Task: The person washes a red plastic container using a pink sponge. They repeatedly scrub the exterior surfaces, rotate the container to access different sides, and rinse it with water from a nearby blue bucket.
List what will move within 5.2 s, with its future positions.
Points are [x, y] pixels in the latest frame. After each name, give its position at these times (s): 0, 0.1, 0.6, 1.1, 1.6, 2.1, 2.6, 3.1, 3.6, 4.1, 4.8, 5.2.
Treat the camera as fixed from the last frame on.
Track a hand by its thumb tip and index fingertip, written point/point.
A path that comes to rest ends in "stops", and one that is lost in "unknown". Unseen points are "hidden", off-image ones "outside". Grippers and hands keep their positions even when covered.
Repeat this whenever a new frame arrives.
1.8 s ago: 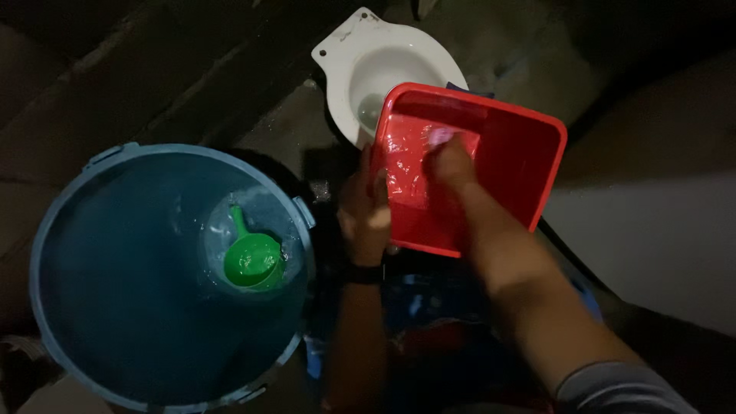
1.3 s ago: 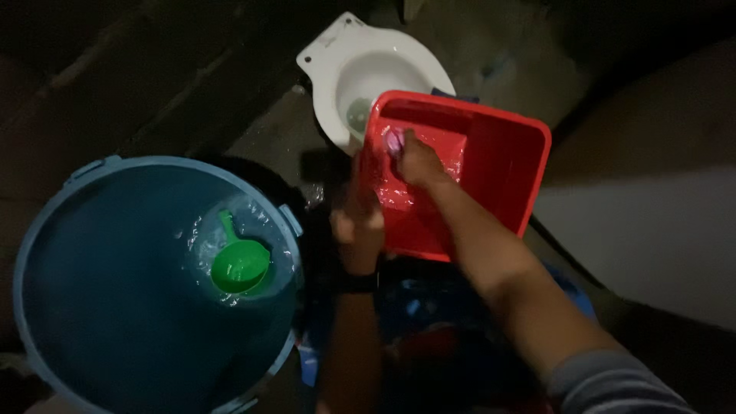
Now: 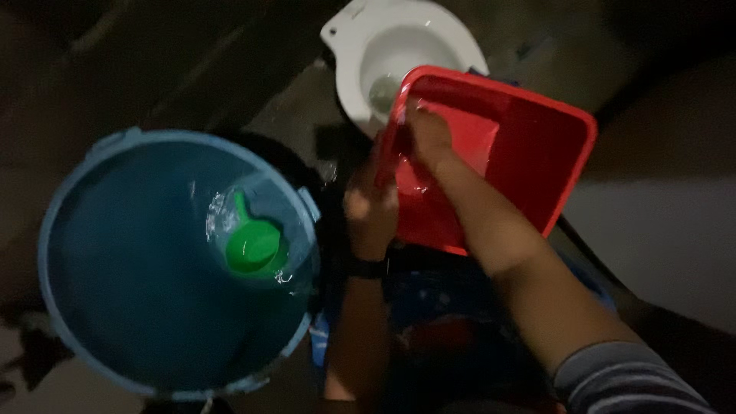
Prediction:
red plastic container: [485, 163] [482, 168] [481, 169] [489, 171] [486, 162] [485, 170] [475, 164] [452, 165] [489, 151] [507, 156] [474, 151] [477, 149]
pink scrub brush: [407, 118] [400, 149] [442, 159] [407, 148] [426, 167] [452, 125] [601, 144] [576, 142] [518, 171] [491, 210] [568, 142] [501, 175]
left hand: [393, 183]/[377, 160] [389, 181]/[378, 147] [396, 178]/[374, 136] [398, 170]/[388, 136] [395, 171]/[382, 130] [394, 166]/[380, 134] [384, 168]/[370, 133] [381, 204]/[365, 177] [406, 181]/[396, 164] [428, 162]/[429, 147] [412, 145]/[390, 141] [405, 150]/[386, 142]
right hand: [412, 127]/[410, 124] [399, 148]/[396, 138] [453, 177]/[456, 166] [405, 158]/[418, 151] [430, 186]/[436, 183] [439, 132]/[458, 124] [565, 163]/[593, 161] [535, 173]/[567, 156] [503, 212]/[521, 194] [463, 232]/[500, 209] [553, 152]/[592, 126] [495, 184]/[525, 152]

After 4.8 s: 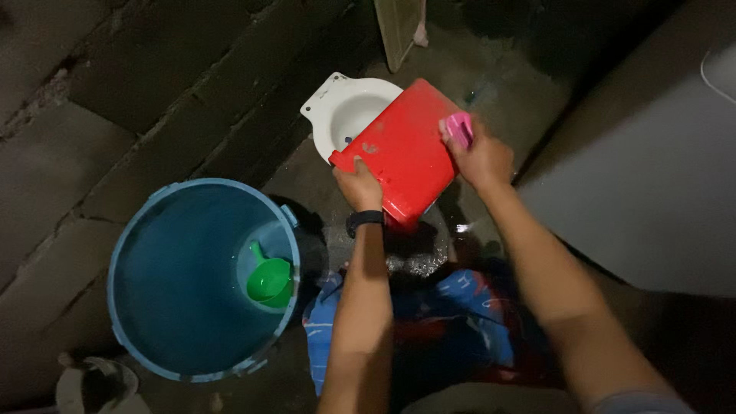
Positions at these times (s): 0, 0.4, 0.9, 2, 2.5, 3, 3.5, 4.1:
pink scrub brush: [459, 130] [413, 160] [413, 137] [416, 102] [397, 120] [378, 143] [376, 149] [362, 165]
left hand: [356, 156]/[343, 157] [352, 160]/[340, 158] [356, 163]/[343, 162] [351, 168]/[350, 163] [346, 172]/[347, 167] stops
right hand: [447, 138]/[474, 116] [407, 165]/[429, 142] [401, 137]/[422, 118] [398, 118]/[423, 106] [381, 138]/[401, 113] [372, 158]/[387, 127] [371, 160]/[383, 130] [365, 163]/[379, 136]

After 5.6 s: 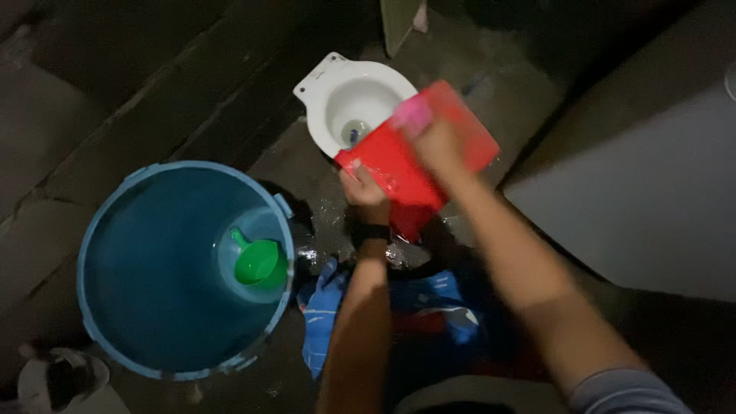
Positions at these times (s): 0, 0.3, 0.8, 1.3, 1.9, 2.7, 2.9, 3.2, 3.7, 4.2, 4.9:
red plastic container: [417, 158] [420, 159] [428, 151] [426, 161] [406, 138] [403, 139] [403, 136] [401, 134] [396, 138] [404, 138] [389, 136]
pink scrub brush: [413, 115] [431, 85] [413, 97] [462, 80] [411, 142] [409, 162] [474, 124] [423, 152] [470, 130] [461, 141] [455, 160]
left hand: [356, 162]/[355, 161] [367, 159]/[355, 154] [375, 157]/[364, 155] [376, 161]/[363, 159] [368, 143]/[327, 131] [374, 146]/[319, 133] [377, 146]/[319, 134] [373, 146]/[317, 133] [373, 143]/[318, 130] [379, 148]/[322, 138] [372, 122]/[335, 94]
right hand: [400, 123]/[417, 111] [410, 99]/[436, 86] [401, 103]/[421, 98] [446, 85]/[471, 67] [402, 150]/[423, 131] [411, 165]/[427, 150] [462, 133]/[478, 116] [415, 162]/[431, 153] [461, 134]/[480, 118] [448, 139]/[454, 138] [443, 167]/[454, 154]

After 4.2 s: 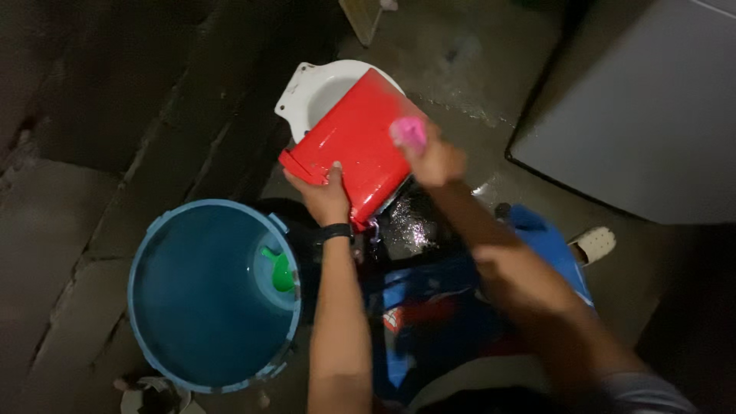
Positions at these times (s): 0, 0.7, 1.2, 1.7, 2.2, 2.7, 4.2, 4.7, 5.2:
red plastic container: [357, 146] [340, 149] [333, 160] [333, 161] [332, 160] [333, 162] stops
pink scrub brush: [408, 133] [403, 157] [377, 101] [396, 150] [386, 122] [376, 96] [371, 82] [389, 111] [383, 94]
left hand: [334, 164]/[281, 170] [319, 142]/[277, 129] [343, 148]/[295, 132] [342, 147]/[294, 133] [341, 146]/[292, 132] [342, 147]/[293, 133] [346, 152]/[299, 139] [347, 149]/[300, 134] [348, 156]/[303, 141]
right hand: [394, 136]/[402, 132] [390, 168]/[403, 150] [364, 116]/[379, 90] [392, 164]/[400, 130] [379, 140]/[391, 110] [365, 110]/[380, 88] [360, 95]/[384, 100] [378, 112]/[400, 100] [368, 105]/[391, 94]

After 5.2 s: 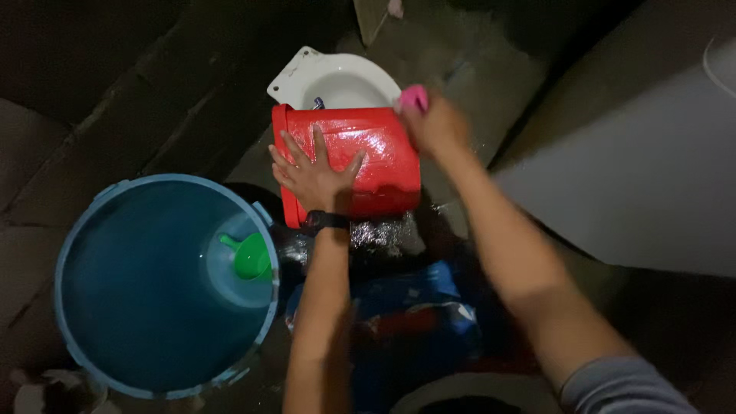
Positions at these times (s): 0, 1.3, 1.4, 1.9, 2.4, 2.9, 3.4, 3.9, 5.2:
pink scrub brush: [413, 101] [406, 196] [404, 202] [403, 127] [408, 222] [423, 202] [399, 107] [426, 195] [424, 170]
left hand: [362, 156]/[316, 129] [363, 150]/[319, 123] [364, 149]/[319, 121] [363, 141]/[317, 113] [365, 137]/[317, 108] [365, 136]/[316, 108] [364, 134]/[314, 108] [365, 135]/[315, 110] [364, 138]/[312, 114]
right hand: [397, 108]/[419, 102] [394, 206]/[406, 185] [395, 211]/[409, 189] [391, 144]/[412, 119] [400, 227]/[415, 208] [410, 210]/[425, 202] [387, 117]/[409, 101] [412, 206]/[423, 202] [418, 174]/[433, 163]

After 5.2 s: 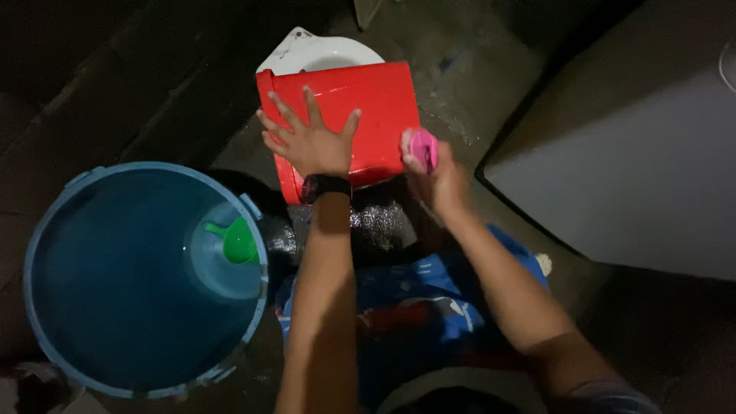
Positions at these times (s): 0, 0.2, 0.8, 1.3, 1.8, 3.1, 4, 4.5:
pink scrub brush: [420, 151] [421, 163] [391, 50] [401, 107] [402, 130] [366, 55] [346, 61] [323, 54]
left hand: [359, 115]/[304, 89] [357, 115]/[302, 88] [342, 114]/[303, 94] [327, 113]/[307, 91] [327, 114]/[305, 90] [261, 131]/[251, 115] [267, 120]/[248, 103] [265, 123]/[246, 105]
right hand: [414, 155]/[429, 144] [409, 170]/[425, 164] [383, 55]/[406, 48] [386, 115]/[405, 113] [386, 142]/[408, 137] [348, 62]/[372, 56] [326, 75]/[350, 63] [305, 73]/[328, 49]

